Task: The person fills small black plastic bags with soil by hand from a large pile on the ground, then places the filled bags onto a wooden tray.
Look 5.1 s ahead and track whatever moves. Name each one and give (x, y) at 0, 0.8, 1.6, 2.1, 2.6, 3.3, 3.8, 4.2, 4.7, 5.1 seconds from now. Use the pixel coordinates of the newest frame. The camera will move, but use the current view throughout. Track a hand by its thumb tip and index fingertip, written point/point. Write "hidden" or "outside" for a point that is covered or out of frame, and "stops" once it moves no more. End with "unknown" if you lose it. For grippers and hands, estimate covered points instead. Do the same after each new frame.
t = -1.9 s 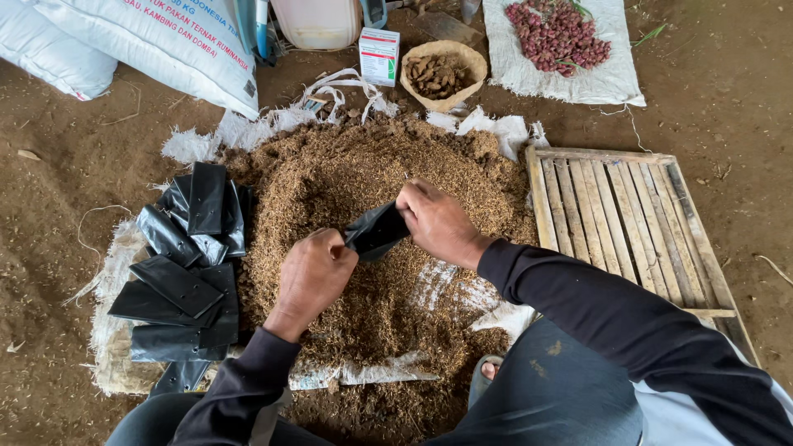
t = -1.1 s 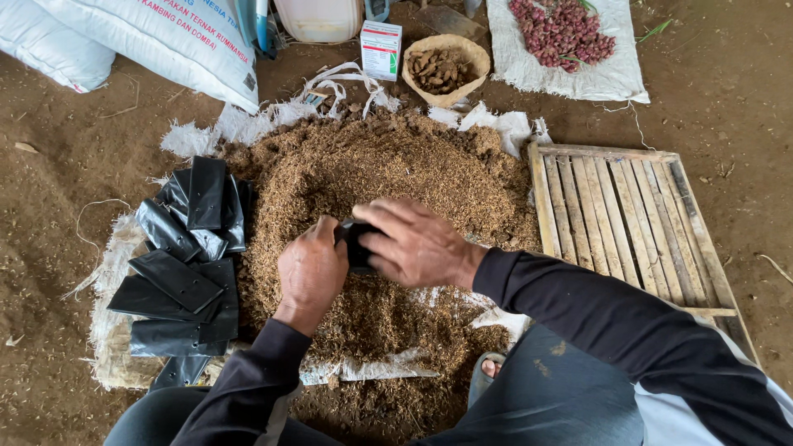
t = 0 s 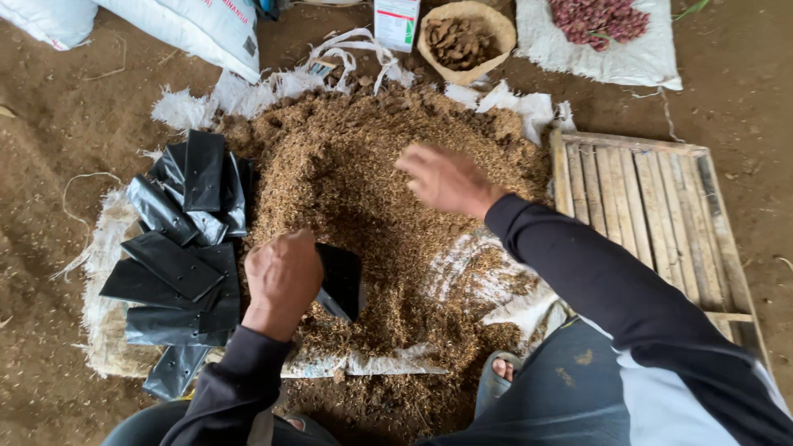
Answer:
small black plastic bag: (337, 280) (356, 276) (353, 269) (347, 277) (356, 274) (352, 267) (349, 274) (355, 283) (345, 285) (352, 282)
left hand: (306, 254)/(307, 254) (316, 250)/(328, 246) (310, 265)/(325, 253) (318, 271)/(333, 260) (336, 288)/(351, 258) (333, 258)/(337, 255) (331, 279)/(337, 276) (340, 285)/(345, 284) (331, 292)/(343, 286) (325, 288)/(334, 279)
right hand: (406, 185)/(395, 170) (386, 197)/(396, 174) (397, 300)/(391, 281) (381, 262)/(388, 240) (366, 256)/(363, 253) (378, 325)/(385, 292) (391, 268)/(392, 267) (341, 241)/(349, 221) (339, 275)/(338, 262) (392, 244)/(395, 231)

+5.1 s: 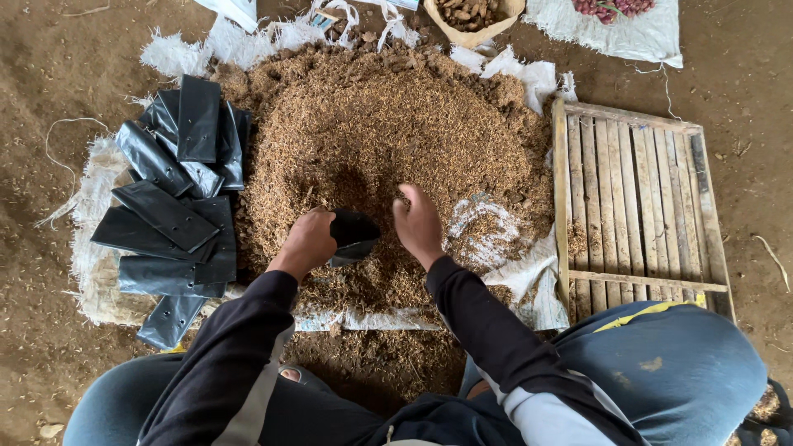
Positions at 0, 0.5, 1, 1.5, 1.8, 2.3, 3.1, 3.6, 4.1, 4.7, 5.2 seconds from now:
small black plastic bag: (353, 237) (348, 233) (344, 242) (345, 239) (349, 241) (342, 243) (345, 239) (336, 241) (331, 248) (336, 247) (337, 245)
left hand: (326, 241)/(335, 233) (328, 237)/(335, 231) (322, 238)/(329, 230) (321, 243)/(330, 230) (326, 244)/(336, 232) (320, 249)/(332, 236) (319, 241)/(331, 228) (309, 244)/(321, 229) (306, 246)/(315, 233) (311, 246)/(321, 237) (315, 244)/(324, 238)
right hand: (396, 198)/(398, 187) (372, 260)/(397, 240) (376, 281)/(374, 268) (382, 273)/(386, 267) (380, 203)/(382, 202) (347, 204)/(342, 205) (375, 180)/(371, 181) (337, 221)/(327, 195) (365, 254)/(361, 243) (385, 277)/(388, 260) (397, 219)/(397, 219)

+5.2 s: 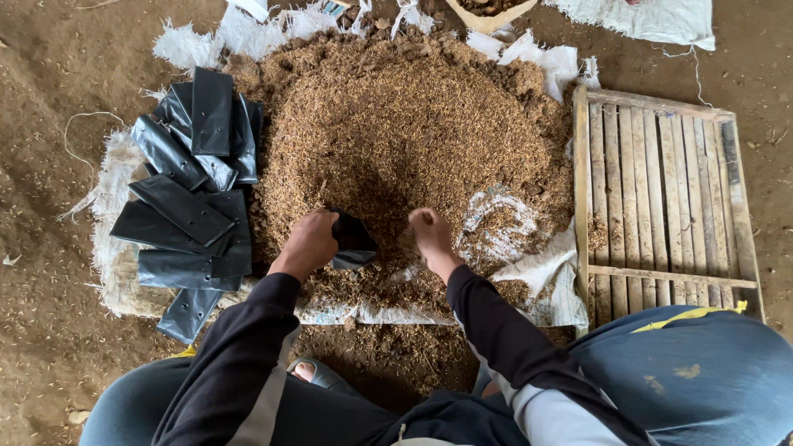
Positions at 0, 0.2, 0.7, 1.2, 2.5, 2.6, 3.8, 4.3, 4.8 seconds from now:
left hand: (330, 241)/(338, 235) (329, 241)/(340, 235) (330, 240)/(337, 234) (324, 244)/(336, 228) (315, 247)/(325, 235) (315, 245)/(325, 235) (335, 248)/(346, 230) (333, 249)/(348, 240) (327, 252)/(344, 244)
right hand: (411, 215)/(411, 215) (377, 187)/(377, 183) (349, 193)/(332, 195) (393, 183)/(400, 160) (377, 261)/(380, 243) (393, 252)/(396, 238) (418, 251)/(422, 246) (357, 184)/(362, 175) (351, 205)/(345, 178)

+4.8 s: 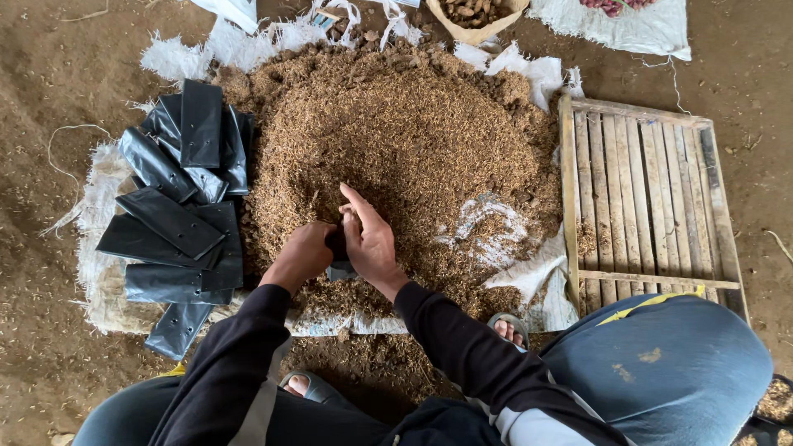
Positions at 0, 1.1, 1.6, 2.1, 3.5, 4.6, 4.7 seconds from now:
small black plastic bag: (339, 254) (338, 245) (339, 245) (338, 249) (349, 243) (355, 250) (354, 252)
left hand: (323, 259)/(339, 251) (311, 262)/(331, 247) (316, 257)/(334, 250) (312, 260)/(330, 257) (320, 251)/(344, 240) (326, 243)/(322, 249) (327, 252)/(322, 259)
right hand: (348, 212)/(342, 185) (356, 235)/(350, 218) (379, 281)/(383, 258) (383, 222)/(387, 223) (366, 227)/(377, 240) (378, 243)/(382, 235) (378, 244)/(386, 246)

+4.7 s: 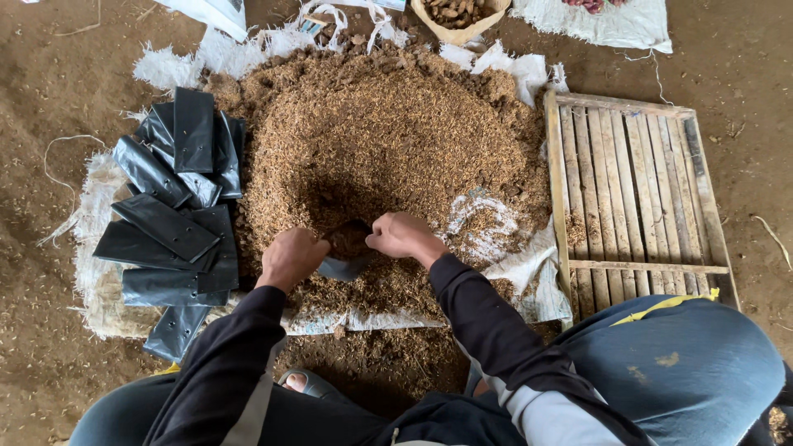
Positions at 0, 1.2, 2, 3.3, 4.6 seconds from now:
left hand: (319, 253)/(315, 261) (334, 261)/(329, 265) (338, 266)/(327, 275) (338, 267)/(330, 274) (303, 262)/(302, 258)
right hand: (368, 243)/(376, 245) (364, 239)/(370, 232) (366, 254)/(378, 258) (356, 239)/(376, 231) (352, 214)/(364, 237)

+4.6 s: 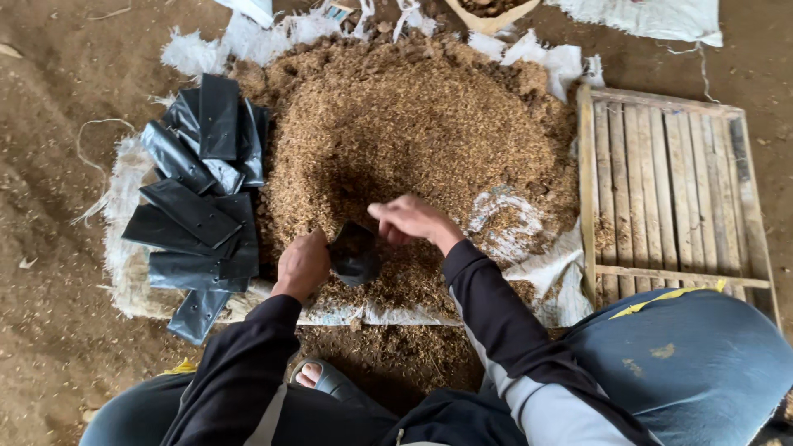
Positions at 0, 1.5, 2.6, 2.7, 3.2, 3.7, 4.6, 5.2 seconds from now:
left hand: (322, 253)/(321, 249) (324, 262)/(337, 243) (327, 261)/(344, 242) (328, 261)/(344, 239) (327, 262)/(345, 257) (331, 263)/(339, 259) (336, 263)/(337, 254) (333, 266)/(333, 251)
right hand: (374, 208)/(384, 231) (384, 248)/(373, 235) (356, 231)/(346, 224) (360, 234)/(349, 236) (391, 252)/(382, 233) (421, 278)/(418, 266) (360, 223)/(346, 223) (373, 242)/(372, 242)

